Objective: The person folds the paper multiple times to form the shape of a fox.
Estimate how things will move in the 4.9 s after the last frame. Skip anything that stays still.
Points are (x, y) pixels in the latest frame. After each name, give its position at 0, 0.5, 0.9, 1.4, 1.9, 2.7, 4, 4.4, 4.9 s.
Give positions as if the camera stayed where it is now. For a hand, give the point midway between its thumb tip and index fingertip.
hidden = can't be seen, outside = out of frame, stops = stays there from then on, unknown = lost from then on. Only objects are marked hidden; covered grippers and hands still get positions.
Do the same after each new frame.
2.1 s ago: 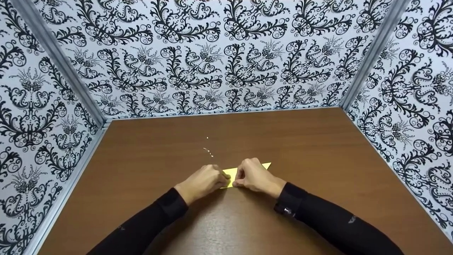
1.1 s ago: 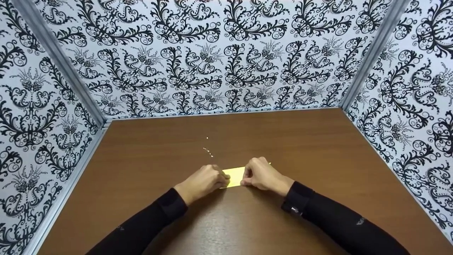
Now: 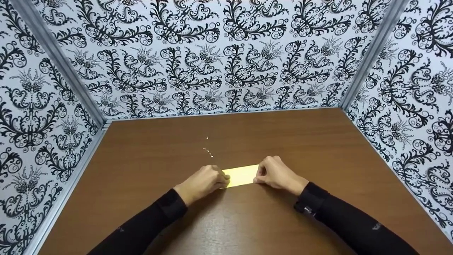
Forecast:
yellow origami paper: (239, 175) (240, 175) (240, 176) (239, 176) (239, 176) (238, 176) (237, 176) (237, 167) (235, 152)
left hand: (229, 188) (229, 188) (229, 188) (229, 187) (231, 185) (233, 172) (237, 171) (235, 164) (230, 150)
right hand: (256, 182) (259, 182) (260, 181) (252, 177) (250, 181) (250, 182) (250, 181) (250, 172) (249, 160)

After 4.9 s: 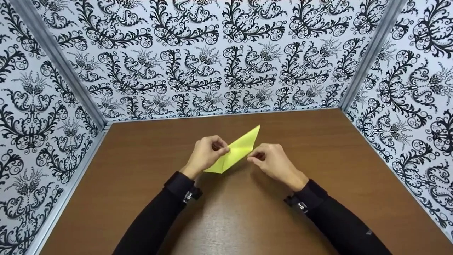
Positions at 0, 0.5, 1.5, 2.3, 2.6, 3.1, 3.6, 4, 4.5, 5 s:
yellow origami paper: (235, 153) (236, 143) (240, 148) (239, 149) (238, 150) (236, 149) (234, 144) (234, 145) (233, 148) (230, 160)
right hand: (249, 161) (248, 149) (249, 145) (247, 148) (244, 151) (243, 156) (241, 164) (241, 167) (244, 161) (251, 149)

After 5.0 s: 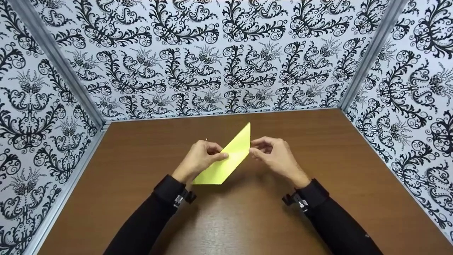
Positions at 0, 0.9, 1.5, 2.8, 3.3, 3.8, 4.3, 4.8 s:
yellow origami paper: (229, 160) (234, 181) (238, 180) (242, 176) (242, 176) (243, 174) (244, 174) (240, 176)
left hand: (229, 158) (235, 178) (233, 177) (233, 185) stops
right hand: (251, 150) (250, 166) (254, 172) (257, 169) (259, 169) (262, 167) (263, 166) (254, 180)

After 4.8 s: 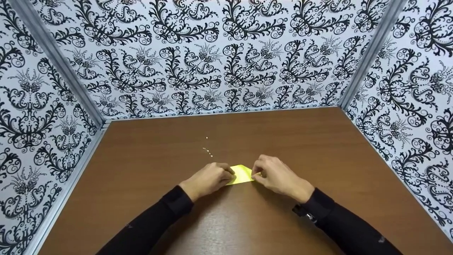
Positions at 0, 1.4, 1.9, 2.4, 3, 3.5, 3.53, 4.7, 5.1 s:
right hand: (254, 179) (245, 188) (245, 189) (244, 190) (247, 170) (245, 170) (245, 170) (258, 179) (261, 181)

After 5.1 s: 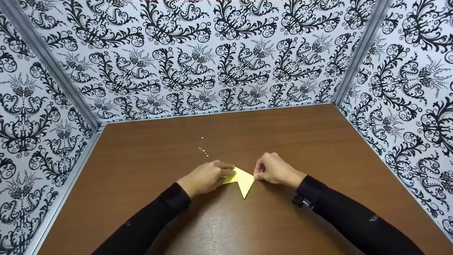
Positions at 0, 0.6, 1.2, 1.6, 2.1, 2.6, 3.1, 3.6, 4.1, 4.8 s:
yellow origami paper: (241, 178) (240, 177) (232, 172) (231, 172) (230, 172) (232, 173) (235, 173) (236, 174) (237, 177) (238, 180)
left hand: (230, 179) (232, 176) (220, 171) (211, 173) (212, 171) (218, 171) (227, 181) (231, 183) (235, 187) (235, 189)
right hand: (257, 179) (243, 173) (241, 176) stops

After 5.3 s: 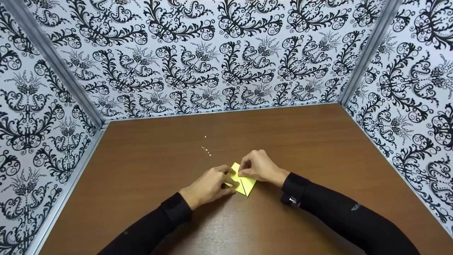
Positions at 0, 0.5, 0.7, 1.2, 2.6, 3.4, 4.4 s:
left hand: (238, 189) (236, 185) (233, 174) (235, 168) (222, 188) (222, 188) (226, 183)
right hand: (241, 176) (240, 176) (240, 176) (240, 176) (240, 177) (240, 176) (235, 167)

